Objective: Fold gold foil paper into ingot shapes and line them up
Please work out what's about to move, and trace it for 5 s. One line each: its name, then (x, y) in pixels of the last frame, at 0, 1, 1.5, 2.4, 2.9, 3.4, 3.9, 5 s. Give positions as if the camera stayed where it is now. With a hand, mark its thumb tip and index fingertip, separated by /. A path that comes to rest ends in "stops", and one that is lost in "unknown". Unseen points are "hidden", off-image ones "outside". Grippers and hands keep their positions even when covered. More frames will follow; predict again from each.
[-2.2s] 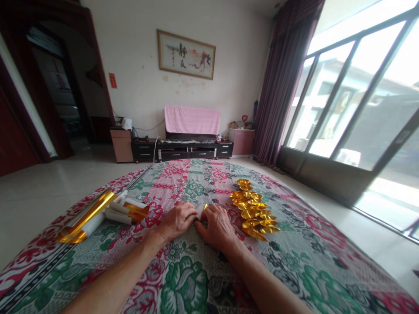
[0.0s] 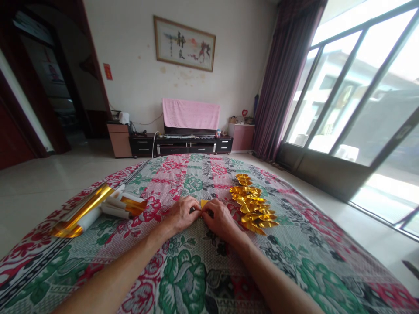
left hand: (198, 211)/(200, 211) (199, 210)/(200, 211) (198, 210)/(200, 210) (199, 213)/(201, 213) (200, 214)/(200, 213) (196, 213)/(200, 213) (195, 210)/(199, 212) (189, 208)/(198, 209)

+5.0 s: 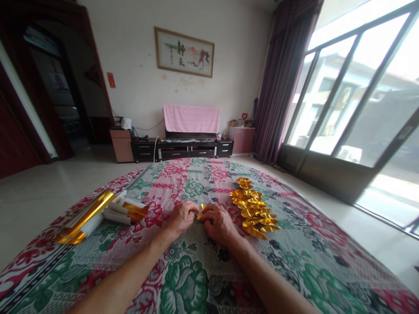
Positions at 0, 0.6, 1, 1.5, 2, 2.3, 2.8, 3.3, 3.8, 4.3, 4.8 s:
left hand: (190, 213)/(199, 214) (188, 215)/(201, 206) (185, 213)/(197, 202) (193, 216)/(201, 216) (193, 214)/(201, 216) (194, 216)/(202, 219) (201, 220)/(204, 220) (200, 218)/(204, 218) (194, 219)/(201, 218) (197, 218)/(198, 222) (195, 216)/(200, 218)
right hand: (206, 220)/(199, 222) (206, 222)/(202, 221) (210, 221)/(201, 215) (210, 220)/(204, 209) (204, 223)/(202, 212) (208, 222)/(202, 211) (211, 221)/(205, 210) (207, 221)/(202, 217) (209, 219)/(204, 218) (213, 218)/(206, 203) (204, 218)/(203, 218)

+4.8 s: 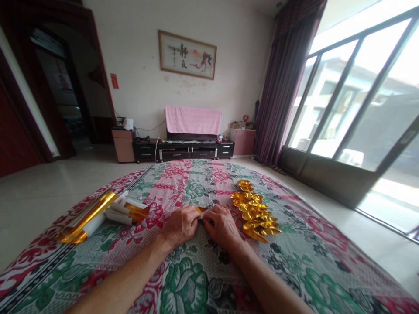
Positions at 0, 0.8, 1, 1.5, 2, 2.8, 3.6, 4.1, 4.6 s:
left hand: (196, 218)/(201, 220) (190, 217)/(203, 211) (189, 217)/(202, 211) (193, 215)/(202, 209) (192, 210)/(199, 205) (191, 213)/(194, 215) stops

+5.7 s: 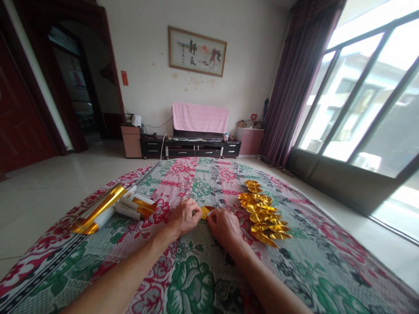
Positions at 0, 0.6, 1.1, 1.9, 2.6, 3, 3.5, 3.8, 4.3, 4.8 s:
left hand: (199, 211)/(201, 216) (199, 213)/(200, 214) (198, 213)/(200, 214) (199, 213)/(200, 214) (194, 212)/(200, 215) (196, 215)/(205, 218) (197, 216)/(209, 216) (199, 217)/(209, 219) (200, 217)/(211, 220) (204, 220)/(210, 221)
right hand: (211, 214)/(212, 221) (211, 215)/(210, 216) (212, 218)/(207, 220) (213, 223)/(209, 226) (213, 224)/(207, 223) (216, 220)/(212, 221) (216, 217)/(216, 219) stops

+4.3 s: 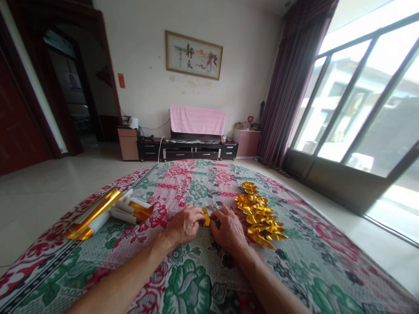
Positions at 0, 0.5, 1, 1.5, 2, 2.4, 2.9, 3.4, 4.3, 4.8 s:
right hand: (214, 220)/(211, 219) (214, 218)/(212, 217) (218, 225)/(210, 211) (215, 228)/(208, 221) (218, 223)/(212, 214) (216, 228)/(206, 222) (214, 223)/(206, 225) stops

